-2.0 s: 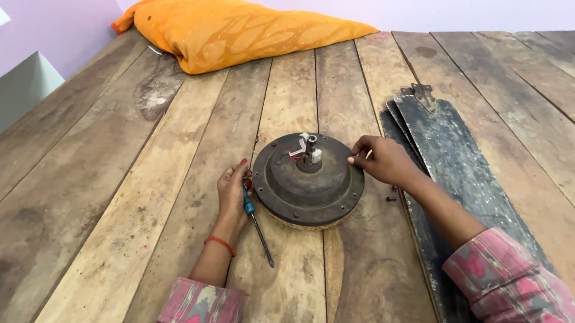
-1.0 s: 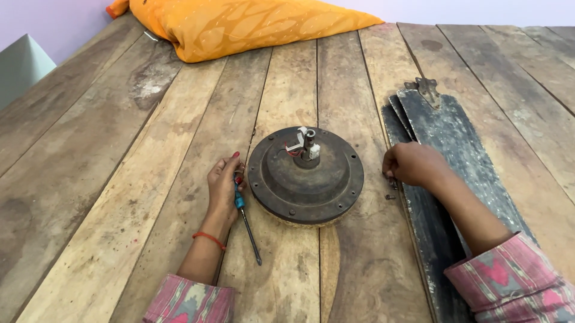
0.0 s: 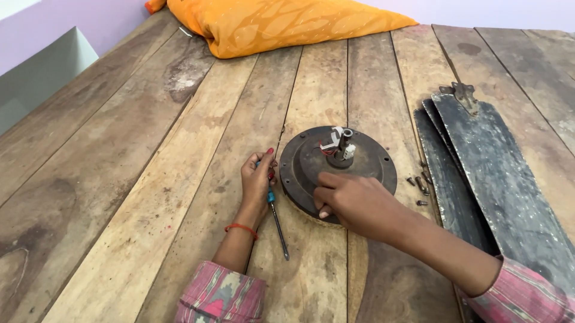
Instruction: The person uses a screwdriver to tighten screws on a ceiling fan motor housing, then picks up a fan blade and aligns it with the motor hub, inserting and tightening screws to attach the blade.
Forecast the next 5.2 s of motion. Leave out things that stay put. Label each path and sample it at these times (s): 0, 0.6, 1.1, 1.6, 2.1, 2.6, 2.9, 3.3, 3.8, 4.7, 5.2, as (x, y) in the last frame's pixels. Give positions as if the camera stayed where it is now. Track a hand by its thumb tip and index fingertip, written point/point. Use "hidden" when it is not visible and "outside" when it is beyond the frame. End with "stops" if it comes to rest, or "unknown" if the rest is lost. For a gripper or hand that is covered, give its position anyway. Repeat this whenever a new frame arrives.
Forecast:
blue-handled screwdriver: (274, 210) (272, 209) (273, 207) (274, 203) (275, 204) (274, 206) (271, 207) (269, 209) (263, 199) (430, 264) (437, 272)
worn dark fan blade with bracket: (507, 184) (507, 184) (507, 184) (507, 184) (507, 184) (507, 184) (507, 184) (507, 184) (507, 184) (513, 216) (509, 215)
small dark screw: (323, 214) (414, 181) hidden hidden hidden hidden hidden hidden hidden hidden hidden
small dark screw: (303, 136) (303, 136) (303, 136) (298, 134) (300, 132) (347, 104) (405, 156) (408, 172) (398, 156) stops
left hand: (270, 150)/(273, 161) (270, 151)/(271, 161) (270, 148)/(273, 160) (271, 145)/(275, 158) (272, 148)/(276, 158) (271, 147)/(273, 158) (269, 149)/(270, 159) (266, 151)/(268, 162) (252, 143)/(252, 150) (515, 200)/(482, 183) (507, 205)/(477, 181)
right hand: (320, 213)/(328, 204) (419, 173)/(418, 173) (360, 126)/(358, 122) (301, 136)/(307, 127) (303, 133)/(302, 122) (352, 98)/(361, 93) (407, 152)/(415, 147) (413, 170)/(420, 163) (437, 168)/(449, 162) (526, 171)/(544, 169) (523, 176)/(539, 174)

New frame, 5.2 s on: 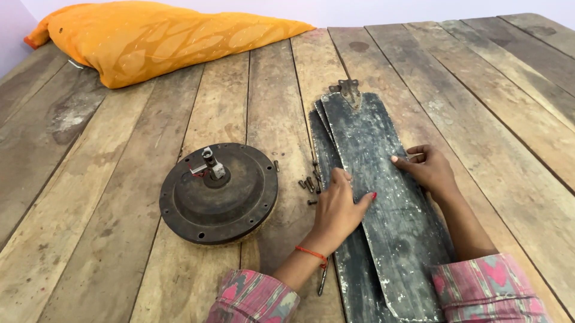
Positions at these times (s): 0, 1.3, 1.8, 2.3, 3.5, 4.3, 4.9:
blue-handled screwdriver: (324, 272) (331, 239) (329, 235) (318, 237) (119, 272) (98, 288) (142, 302)
worn dark fan blade with bracket: (390, 199) (391, 197) (388, 198) (369, 181) (68, 173) outside outside
left hand: (372, 194)/(346, 177) (358, 185)/(337, 175) (356, 183)/(341, 176) (329, 162)/(333, 165) (26, 208)/(46, 207) (26, 230)/(46, 218) (107, 243)/(116, 240)
right hand: (394, 161)/(410, 156) (403, 154)/(399, 157) (398, 155)/(395, 157) (397, 136)/(396, 138) (189, 139)/(192, 126) (135, 204)/(142, 186) (131, 239)/(136, 232)

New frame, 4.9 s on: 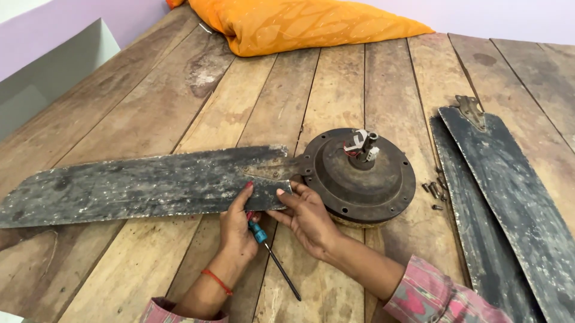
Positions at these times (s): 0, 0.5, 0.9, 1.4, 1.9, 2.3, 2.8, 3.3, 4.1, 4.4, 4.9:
blue-handled screwdriver: (267, 246) (264, 246) (266, 246) (268, 247) (268, 245) (265, 244) (264, 241) (258, 241) (250, 239) stops
worn dark fan blade with bracket: (148, 187) (149, 187) (148, 187) (151, 187) (154, 186) (154, 185) (148, 172) (144, 168) (145, 161) stops
right hand: (280, 189)/(276, 184) (324, 203)/(316, 190) (392, 124)/(396, 123) (385, 139)/(377, 150) (394, 145)/(386, 155) stops

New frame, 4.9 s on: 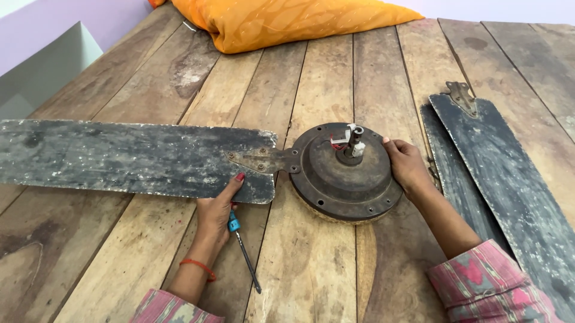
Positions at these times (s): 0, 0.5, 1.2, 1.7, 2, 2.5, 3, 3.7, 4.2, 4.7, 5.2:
worn dark fan blade with bracket: (128, 159) (132, 156) (131, 154) (138, 155) (140, 155) (134, 153) (132, 153) (126, 153) (130, 154) (128, 151) (123, 152)
small dark screw: hidden hidden hidden (431, 181) (430, 181) (437, 177) (319, 156) (290, 168) stops
right hand: (385, 138)/(378, 149) (385, 139)/(378, 150) (411, 135)/(415, 128) (434, 174)/(433, 169) (432, 183)/(432, 176) (438, 178)/(440, 173) (324, 158)/(315, 151) (295, 165)/(291, 162) (298, 161)/(291, 161) (290, 158)/(290, 158) (282, 169)/(293, 157)

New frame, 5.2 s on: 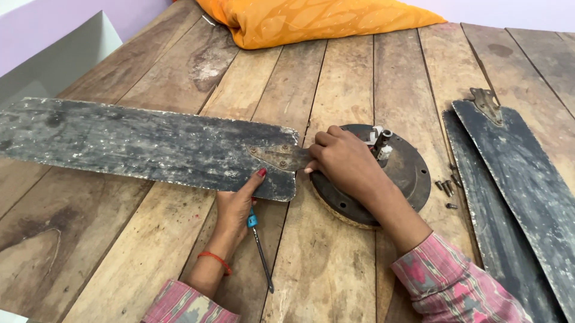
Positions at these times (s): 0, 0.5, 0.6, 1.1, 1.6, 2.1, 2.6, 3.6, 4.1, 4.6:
right hand: (306, 170)/(317, 158) (310, 164)/(320, 152) (318, 164)/(314, 153) (310, 168)/(320, 156) (315, 165)/(323, 159) (320, 166)/(316, 160) (311, 166)/(323, 157) (320, 164)/(319, 159) stops

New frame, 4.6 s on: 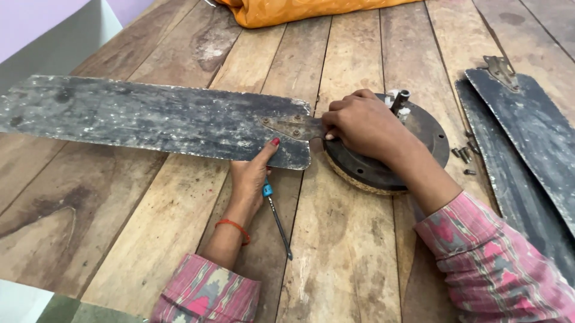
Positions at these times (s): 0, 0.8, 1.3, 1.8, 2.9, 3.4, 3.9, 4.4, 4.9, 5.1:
blue-handled screwdriver: (271, 202) (272, 201) (270, 200) (270, 204) (264, 210) stops
left hand: (275, 142)/(272, 143) (275, 140)/(268, 137) (274, 139)/(268, 136) (274, 141)/(269, 139) (270, 148)/(262, 145) stops
right hand: (330, 133)/(330, 128) (316, 134)/(319, 121) (329, 130)/(325, 127) (333, 132)/(331, 130) (332, 128)/(329, 123) (323, 140)/(326, 128) (330, 132)/(326, 125) (325, 133)/(325, 129) (333, 126)/(329, 126) (334, 130)/(330, 128)

